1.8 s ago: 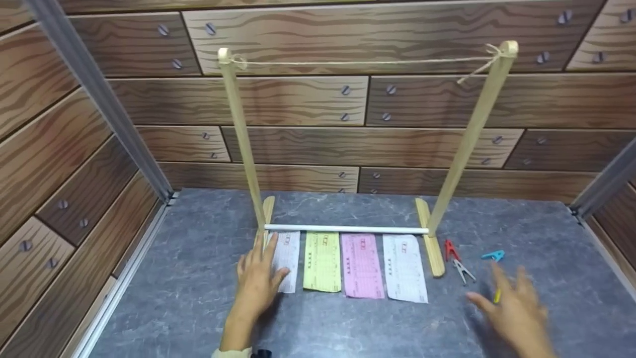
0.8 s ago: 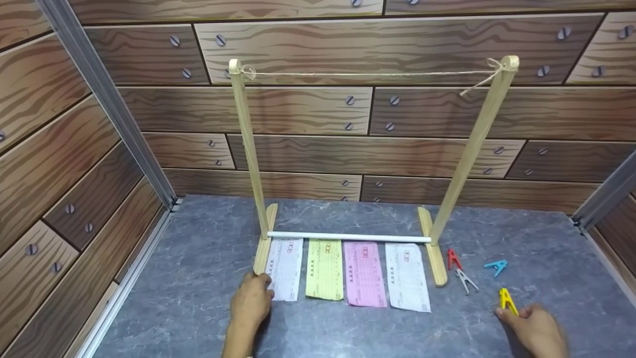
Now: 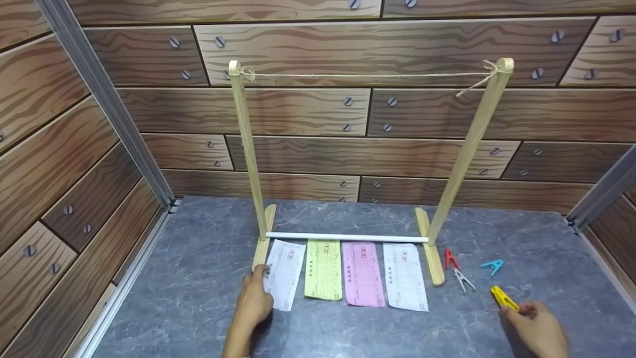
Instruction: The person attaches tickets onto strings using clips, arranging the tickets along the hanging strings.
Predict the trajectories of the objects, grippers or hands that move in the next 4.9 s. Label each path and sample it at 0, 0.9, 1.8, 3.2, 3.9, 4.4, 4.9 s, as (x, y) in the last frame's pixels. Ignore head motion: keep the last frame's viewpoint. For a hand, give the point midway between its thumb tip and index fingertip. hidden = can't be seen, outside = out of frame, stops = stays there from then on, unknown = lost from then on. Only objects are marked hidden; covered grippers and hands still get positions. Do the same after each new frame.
white paper ticket: (282, 274) (276, 271) (278, 268) (278, 242) (275, 223) (267, 213) (264, 207)
yellow clothes peg: (504, 298) (496, 284) (494, 275) (483, 246) (468, 223) (457, 207) (449, 196)
left hand: (278, 284) (277, 270) (276, 254) (276, 224) (274, 205) (263, 193) (261, 182)
right hand: (514, 311) (509, 289) (511, 270) (500, 245) (486, 222) (475, 207) (463, 191)

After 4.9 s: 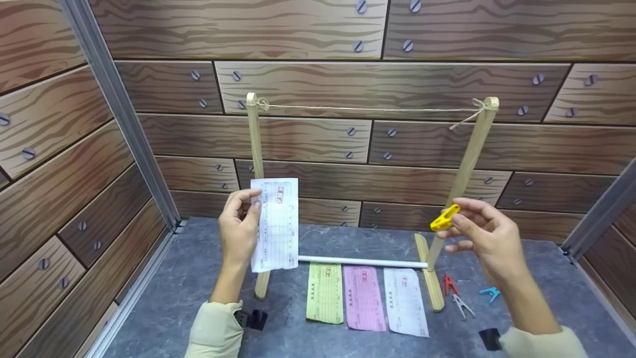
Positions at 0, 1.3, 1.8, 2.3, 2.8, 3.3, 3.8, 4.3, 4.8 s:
white paper ticket: (275, 225) (283, 208) (286, 197) (279, 189) (280, 181) (278, 166) (280, 154) (283, 154) (288, 148)
yellow clothes peg: (445, 218) (418, 187) (404, 173) (394, 146) (388, 136) (373, 127) (363, 125) (363, 121) (351, 111)
left hand: (270, 203) (277, 184) (279, 171) (273, 157) (278, 147) (277, 128) (279, 109) (287, 114) (286, 114)
right hand: (459, 215) (426, 187) (412, 174) (402, 147) (396, 137) (380, 128) (370, 126) (370, 121) (357, 111)

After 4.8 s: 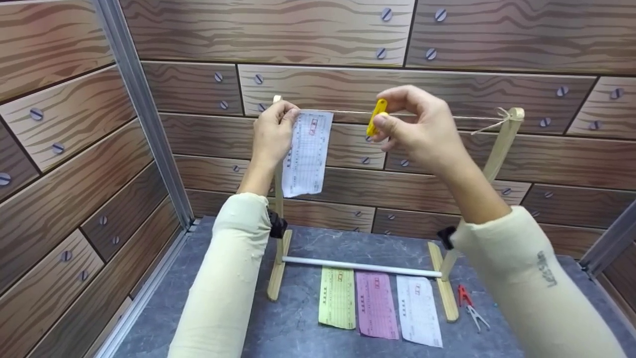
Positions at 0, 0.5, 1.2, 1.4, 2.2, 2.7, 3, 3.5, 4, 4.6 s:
yellow clothes peg: (377, 117) (357, 106) (326, 98) (319, 103) (312, 113) stops
left hand: (308, 118) (307, 118) (307, 118) (307, 119) (308, 123) (305, 119) (302, 141) (310, 194) (314, 243) (331, 278)
right hand: (382, 118) (361, 106) (334, 98) (330, 101) (318, 114) (330, 104) (363, 107) (415, 157) (448, 205) (467, 269)

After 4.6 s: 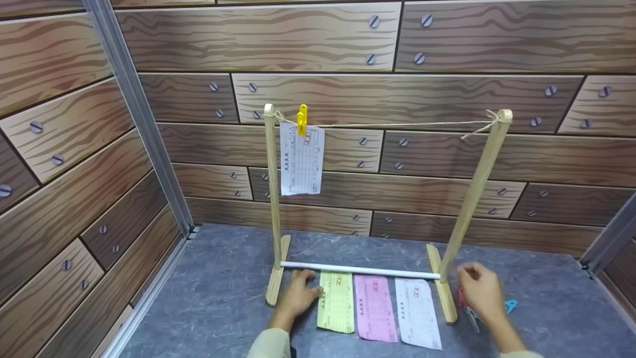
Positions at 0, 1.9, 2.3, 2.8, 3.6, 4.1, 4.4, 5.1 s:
green paper ticket: (336, 302) hidden (327, 301) (327, 303) (319, 300) (322, 291) (325, 284) (328, 268)
grey clothes peg: (471, 318) (470, 314) (469, 303) (470, 294) (457, 281) (449, 269) (444, 263) (425, 247)
right hand: (464, 270) (480, 321) (480, 308) (479, 296) (465, 280) (457, 268) (453, 263) (437, 247)

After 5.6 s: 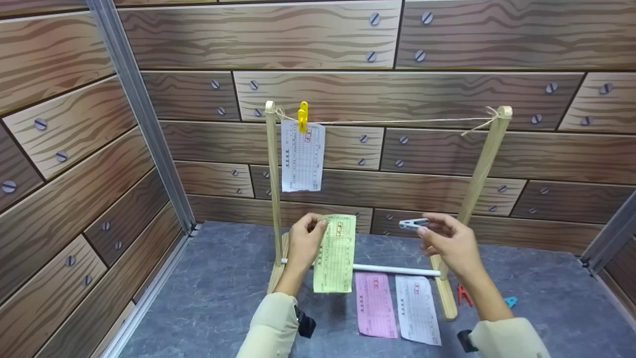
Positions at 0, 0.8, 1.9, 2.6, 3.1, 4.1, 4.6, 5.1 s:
green paper ticket: (335, 254) (341, 241) (355, 210) (356, 164) (356, 165) (360, 170) (355, 164) (355, 164)
grey clothes peg: (413, 224) (405, 208) (402, 162) (395, 134) (384, 120) (353, 124) stops
left hand: (335, 225) (340, 210) (351, 174) (347, 124) (349, 133) (349, 140) (346, 177) (360, 264)
right hand: (426, 227) (417, 211) (417, 167) (408, 138) (396, 124) (354, 131) (425, 172) (476, 256)

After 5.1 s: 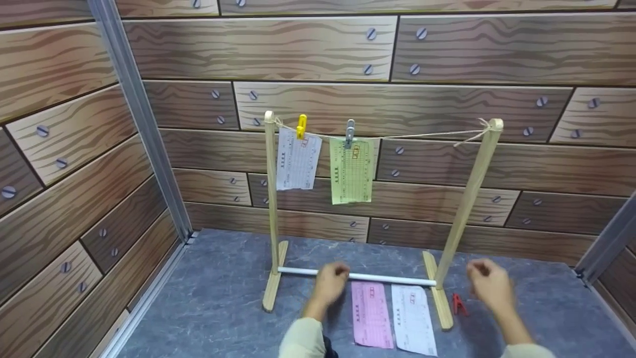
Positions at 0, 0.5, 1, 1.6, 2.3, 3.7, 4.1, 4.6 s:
pink paper ticket: (372, 314) (372, 314) (363, 320) (359, 311) (359, 310) (359, 301) (370, 284) (384, 259)
red clothes peg: (458, 304) (457, 302) (459, 300) (462, 295) (459, 276) (452, 270) (446, 259) (447, 244)
left hand: (357, 273) (363, 290) (362, 301) (359, 292) (355, 291) (353, 282) (362, 266) (374, 242)
right hand: (472, 265) (468, 301) (463, 307) (469, 306) (468, 280) (460, 264) (453, 256) (450, 239)

